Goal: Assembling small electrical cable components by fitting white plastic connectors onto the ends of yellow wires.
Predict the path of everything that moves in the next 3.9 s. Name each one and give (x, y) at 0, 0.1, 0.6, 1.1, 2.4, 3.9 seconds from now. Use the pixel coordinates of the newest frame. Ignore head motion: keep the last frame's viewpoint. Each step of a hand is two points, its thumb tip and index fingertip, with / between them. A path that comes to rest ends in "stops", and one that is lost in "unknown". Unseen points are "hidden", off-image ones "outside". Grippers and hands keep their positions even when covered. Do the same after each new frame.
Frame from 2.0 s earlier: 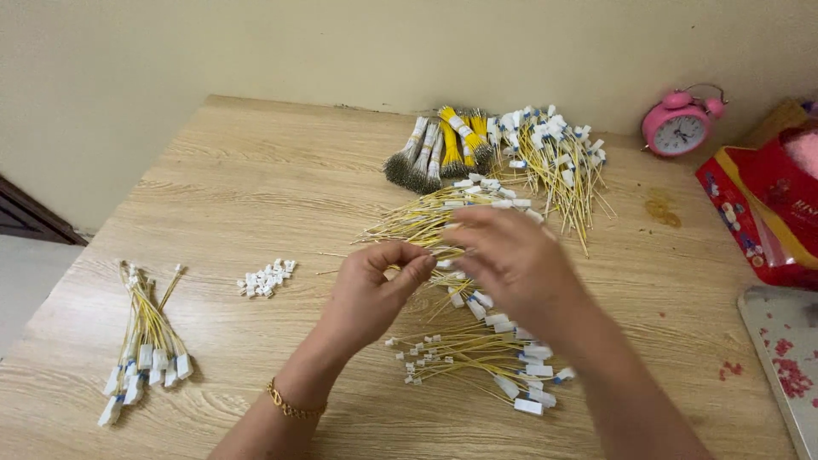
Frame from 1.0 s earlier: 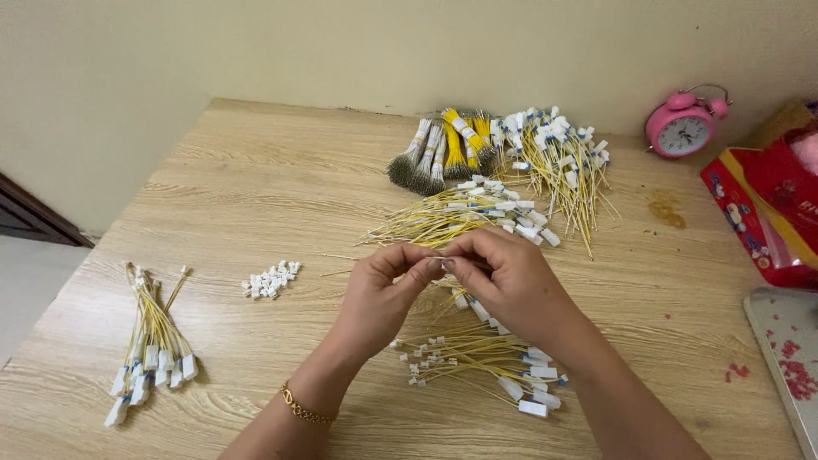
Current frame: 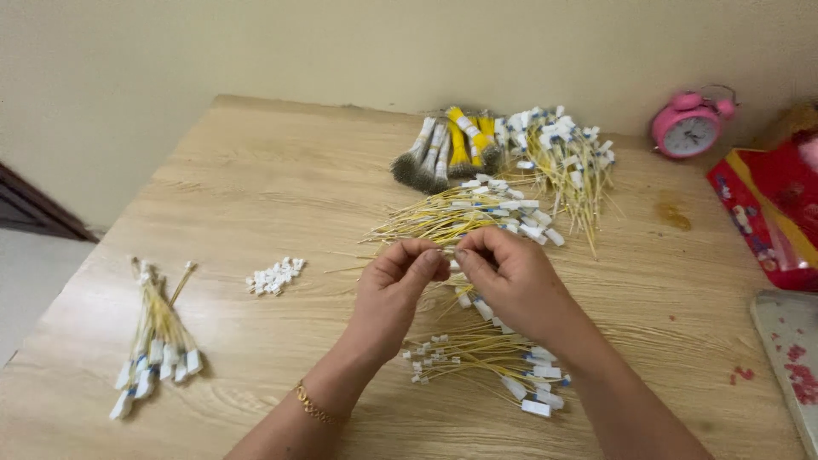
left hand: (434, 252)/(440, 248) (443, 255)/(445, 246) (326, 245)/(316, 230) (342, 246)/(341, 243) (446, 271)/(448, 255) (446, 268)/(447, 253)
right hand: (463, 259)/(455, 259) (476, 259)/(471, 260) (478, 255)/(473, 261) (473, 263)/(465, 267) (470, 270)/(474, 283) (469, 266)/(471, 281)

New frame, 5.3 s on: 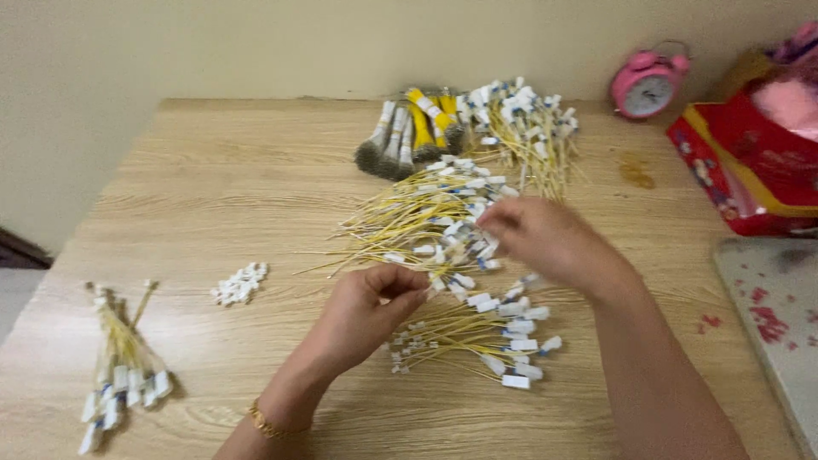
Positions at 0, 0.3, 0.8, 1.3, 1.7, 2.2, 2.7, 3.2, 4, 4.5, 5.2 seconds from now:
yellow wire cable with white and blue plug: hidden (472, 234) (437, 237) (433, 235) (403, 258) (404, 260) (421, 254) (426, 247) (426, 252) (416, 259) (430, 258)
small white plastic connector: hidden hidden hidden hidden hidden hidden hidden hidden (415, 254) (399, 257) (406, 257)
left hand: (423, 303)/(423, 291) (422, 309)/(426, 305) (428, 251)/(414, 199) (382, 257)/(388, 255) (394, 271)/(395, 258) (399, 263)/(404, 259) (267, 268)/(254, 255) (269, 264)/(267, 261) (400, 267)/(408, 250) (386, 258)/(395, 246) (388, 260)/(398, 246)
right hand: (498, 234)/(491, 236) (498, 229)/(502, 232) (462, 225)/(468, 228) (479, 232)/(482, 211) (411, 263)/(404, 263) (410, 269)/(401, 264) (429, 262)/(427, 267) (433, 257)/(426, 260) (428, 262)/(431, 269) stops

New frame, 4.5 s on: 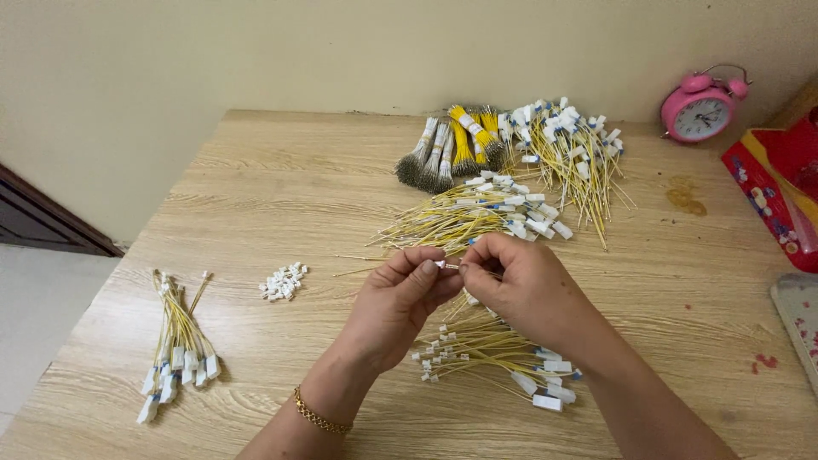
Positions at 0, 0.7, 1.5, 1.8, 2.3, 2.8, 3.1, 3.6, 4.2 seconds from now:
yellow wire cable with white and blue plug: (459, 267) (472, 267) (473, 272) (477, 272) (507, 313) (498, 316) stops
small white plastic connector: (441, 264) (448, 264) (453, 268) (456, 270) (461, 331) hidden hidden hidden hidden
yellow wire cable with white and blue plug: hidden hidden hidden hidden hidden hidden (493, 261) (486, 216) (505, 245)
left hand: (429, 264)/(438, 253) (430, 266)/(441, 254) (440, 271)/(449, 262) (449, 273)/(458, 264) (447, 340)/(452, 338) (477, 295)/(474, 279) (464, 263)/(458, 258) (452, 224)/(456, 202) (450, 270)/(457, 269)
right hand: (465, 276)/(469, 284) (468, 276)/(473, 281) (464, 276)/(468, 286) (462, 278)/(467, 286) (552, 238)/(532, 236) (546, 286)/(535, 278) (528, 282)/(525, 269) (526, 235)/(520, 218) (561, 244)/(545, 223)

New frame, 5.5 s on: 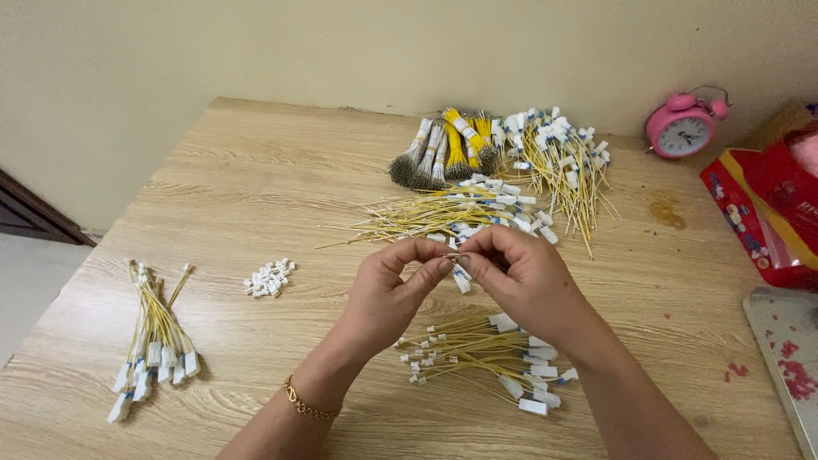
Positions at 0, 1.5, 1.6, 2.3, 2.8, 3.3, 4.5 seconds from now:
yellow wire cable with white and blue plug: (458, 257) (475, 247) (475, 249) (466, 256) (459, 256) (457, 260) (465, 269)
left hand: (449, 261)/(456, 256) (308, 258)/(305, 251) (338, 246)/(339, 238) (451, 270)/(454, 260) (440, 263)/(444, 262) (431, 261)/(440, 249) (439, 269)/(446, 258)
right hand: (468, 261)/(462, 261) (482, 260)/(472, 262) (483, 259)/(473, 263) (467, 262)/(470, 270) (471, 261)/(464, 268) (464, 266)/(468, 277) (467, 273)/(472, 286)

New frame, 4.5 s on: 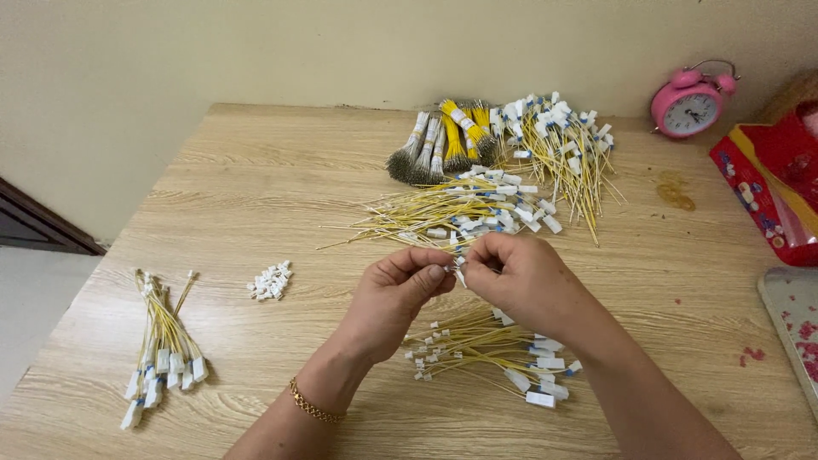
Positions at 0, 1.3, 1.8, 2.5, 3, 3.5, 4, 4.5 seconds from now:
right hand: (465, 272)/(471, 284) (468, 255)/(471, 265) (466, 271)/(473, 275) (460, 262)/(459, 273) (461, 260)/(464, 265) (461, 264)/(466, 269) (463, 264)/(470, 273) (459, 266)/(468, 277)

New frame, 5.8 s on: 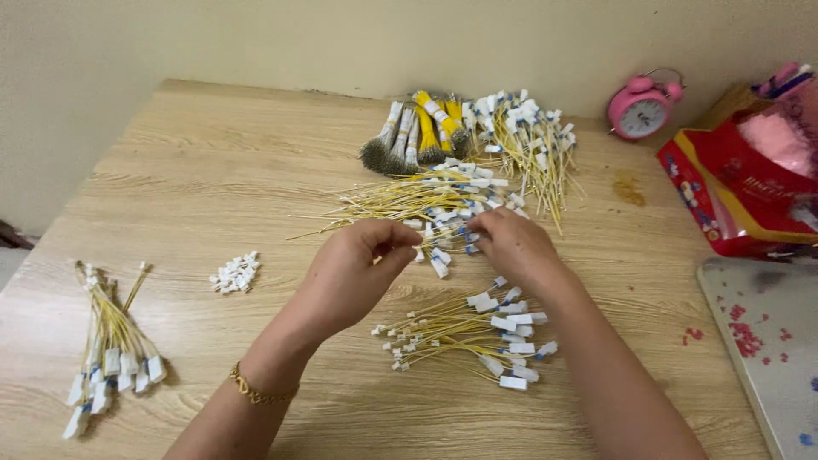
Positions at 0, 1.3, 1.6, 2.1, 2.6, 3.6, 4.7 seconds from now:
yellow wire cable with white and blue plug: (447, 235) (449, 225) (443, 244) (458, 236) (428, 237) (438, 241) (442, 242)
left hand: (408, 260)/(419, 248) (416, 258)/(424, 243) (447, 249)/(432, 222) (416, 251)/(426, 256) (419, 247)/(422, 237) (411, 255)/(419, 251) (426, 251)/(425, 238)
right hand: (482, 247)/(473, 232) (480, 231)/(475, 219) (459, 233)/(457, 223) (505, 227)/(496, 209) (444, 246)/(440, 242) (447, 249)/(442, 249) (448, 250)/(445, 254)

